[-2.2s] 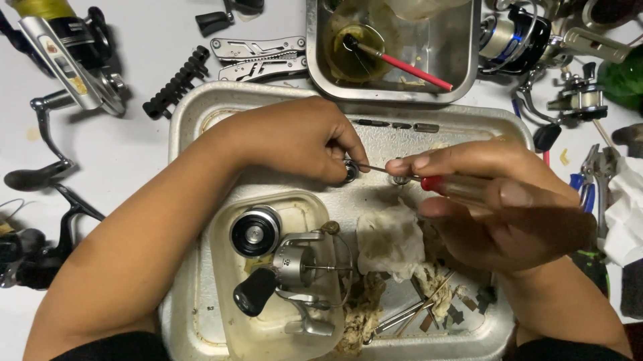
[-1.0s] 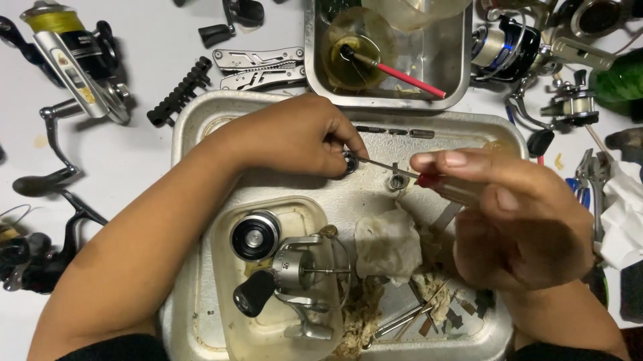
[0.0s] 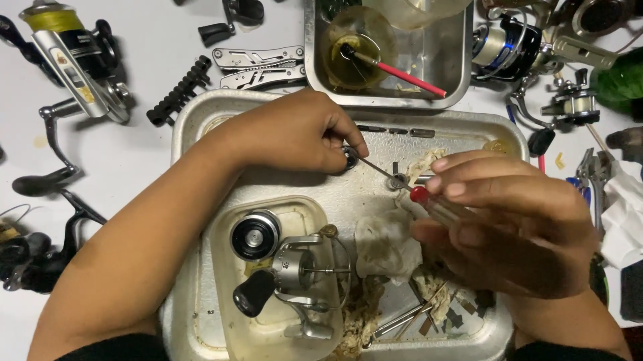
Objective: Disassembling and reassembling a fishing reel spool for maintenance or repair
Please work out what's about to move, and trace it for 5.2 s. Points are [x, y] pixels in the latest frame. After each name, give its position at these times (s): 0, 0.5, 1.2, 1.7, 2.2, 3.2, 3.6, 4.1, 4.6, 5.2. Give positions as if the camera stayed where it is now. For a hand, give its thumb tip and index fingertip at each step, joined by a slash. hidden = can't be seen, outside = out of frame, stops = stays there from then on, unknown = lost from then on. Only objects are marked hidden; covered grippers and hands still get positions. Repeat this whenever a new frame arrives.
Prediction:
screwdriver with red and clear handle: [417, 194] [441, 184] [448, 190] [423, 215] [379, 199] [437, 172] [453, 152] [453, 150] [449, 154] [456, 156]
small round metal reel bearing assembly: [348, 157] [351, 156] [343, 188] [333, 194] [326, 174] [356, 136] [373, 136] [379, 132] [378, 137] [375, 141]
left hand: [337, 161]/[364, 161] [337, 157]/[368, 156] [330, 186]/[363, 194] [320, 192]/[352, 201] [315, 166]/[346, 180] [337, 140]/[370, 128] [353, 145]/[382, 121] [362, 143]/[389, 115] [364, 157]/[386, 119] [361, 158]/[383, 124]
right hand: [417, 225]/[452, 227] [467, 217]/[503, 179] [437, 191]/[419, 175] [369, 240]/[379, 245] [333, 264]/[339, 239] [383, 183]/[382, 174] [393, 145]/[392, 144] [396, 138]/[396, 136] [395, 139]/[395, 138] [391, 143]/[393, 138]

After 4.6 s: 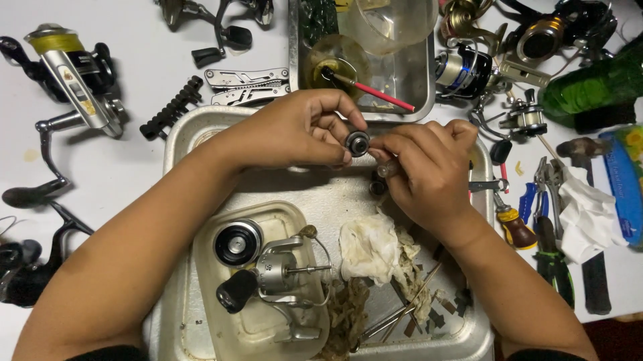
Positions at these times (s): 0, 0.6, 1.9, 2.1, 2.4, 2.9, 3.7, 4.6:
screwdriver with red and clear handle: [419, 154] [425, 155] [458, 154] [535, 151] [579, 152] [487, 157] [483, 161] [472, 166]
small round metal reel bearing assembly: [358, 143] [356, 146] [352, 154] [354, 152] [348, 145] [348, 145] [348, 148] [349, 154]
left hand: [347, 161]/[365, 128] [344, 161]/[362, 131] [349, 142]/[367, 144] [354, 164]/[366, 147] [351, 167]/[363, 144] [352, 164]/[363, 144] [354, 167]/[364, 148] [351, 175]/[365, 155]
right hand: [373, 142]/[373, 142] [369, 146]/[371, 142] [422, 147]/[420, 128] [535, 156]/[546, 135] outside/[571, 148] [528, 166]/[536, 140] [523, 171]/[534, 149] [500, 180]/[523, 150]

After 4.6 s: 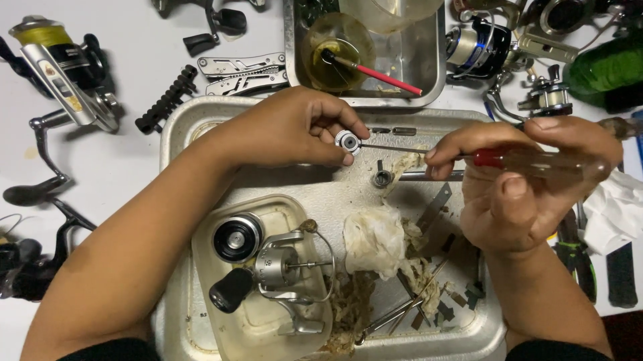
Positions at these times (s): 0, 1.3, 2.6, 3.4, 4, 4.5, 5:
screwdriver with red and clear handle: [479, 156] [437, 173] [426, 185] [432, 182] [503, 160] [438, 158] [439, 160]
small round metal reel bearing assembly: [349, 142] [346, 166] [344, 162] [343, 161] [342, 159] [343, 165] [344, 166]
left hand: [350, 165]/[365, 143] [343, 188]/[365, 167] [341, 184]/[360, 164] [341, 184]/[361, 162] [343, 184]/[357, 161] [343, 188]/[360, 167] [343, 191]/[360, 168]
right hand: [512, 171]/[539, 137] [466, 186]/[523, 160] [432, 195]/[472, 191] [451, 193]/[477, 173] [539, 181]/[619, 130] [468, 161]/[524, 115] [473, 165]/[527, 121]

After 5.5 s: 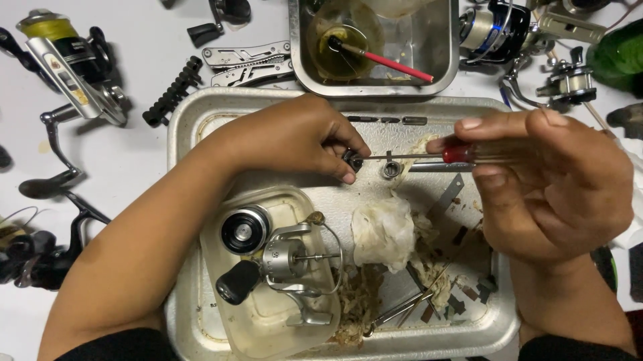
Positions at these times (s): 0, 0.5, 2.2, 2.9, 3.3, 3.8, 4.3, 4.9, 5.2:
screwdriver with red and clear handle: [451, 154] [454, 163] [456, 184] [541, 133] [580, 109] [443, 167] [424, 161] [418, 165] [418, 166]
small round metal reel bearing assembly: [353, 159] [355, 157] [358, 160] [353, 84] [342, 82] [322, 89] [324, 96] [329, 101] [330, 101]
left hand: [351, 184]/[369, 162] [354, 179]/[368, 154] [356, 182]/[373, 152] [357, 91]/[369, 87] [360, 103]/[368, 88] [350, 92]/[365, 80] [343, 99]/[367, 104] [352, 103]/[369, 106] [352, 102]/[370, 106]
right hand: [488, 159]/[541, 116] [479, 161]/[552, 134] [479, 205]/[522, 183] outside [594, 120]/[580, 79] [468, 189]/[457, 165] [449, 192]/[442, 164] [445, 194]/[436, 167] [443, 195]/[433, 169]

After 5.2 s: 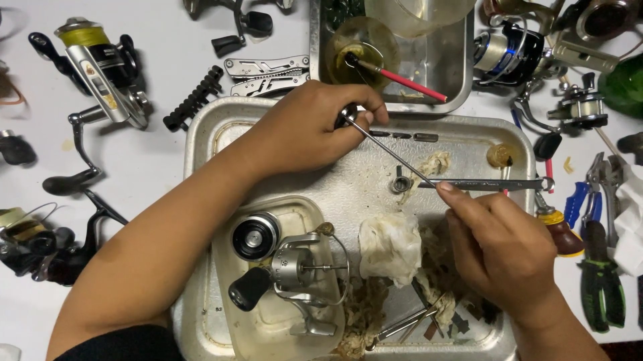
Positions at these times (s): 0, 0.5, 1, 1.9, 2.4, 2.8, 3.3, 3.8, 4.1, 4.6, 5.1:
screwdriver with red and clear handle: [429, 182] [426, 181] [428, 184] [424, 182] [423, 187] [425, 188] [427, 194] [427, 197] [426, 196] [466, 178] [461, 181]
small round metal reel bearing assembly: [347, 115] [346, 116] [348, 117] [350, 118] [352, 123] [353, 121] [355, 126] [356, 127] [357, 127] [364, 118] [372, 108]
left hand: [369, 118]/[385, 121] [368, 117]/[384, 121] [379, 117]/[384, 121] [372, 116]/[375, 113] [373, 119]/[376, 112] [377, 119]/[386, 109] [379, 122]/[387, 113] [379, 122]/[389, 110] [381, 123]/[392, 110] [352, 65]/[370, 89] [381, 130]/[398, 107]
right hand: [453, 211]/[444, 185] [453, 213]/[441, 187] [451, 213]/[442, 188] [451, 211]/[439, 193] [453, 211]/[435, 188] [443, 213]/[440, 199] [440, 218]/[440, 193] [441, 213]/[429, 189] [440, 211]/[427, 189] [474, 206]/[476, 176] [465, 198]/[460, 177]

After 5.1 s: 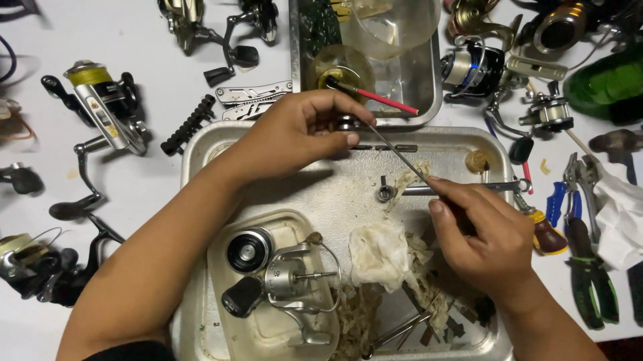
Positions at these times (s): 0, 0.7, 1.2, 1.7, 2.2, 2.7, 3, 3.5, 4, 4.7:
screwdriver with red and clear handle: [432, 186] [417, 182] [417, 182] [415, 182] [406, 180] [408, 181] [410, 182] [414, 179] [452, 173] [458, 174]
small round metal reel bearing assembly: [346, 124] [347, 125] [347, 125] [348, 126] [352, 125] [353, 124] [353, 123] [353, 116] [346, 97] [354, 103]
left hand: [356, 143]/[369, 122] [362, 144]/[371, 101] [362, 142]/[374, 102] [364, 143]/[374, 102] [360, 141]/[370, 97] [359, 137]/[372, 98] [357, 138]/[373, 99] [364, 134]/[377, 93] [339, 106]/[361, 72] [345, 125]/[364, 79]
right hand: [437, 201]/[431, 182] [430, 200]/[423, 182] [431, 201]/[423, 183] [430, 201]/[422, 183] [419, 208]/[410, 183] [424, 207]/[414, 176] [426, 207]/[416, 174] [428, 202]/[417, 171] [456, 196]/[459, 163] [461, 198]/[462, 165]

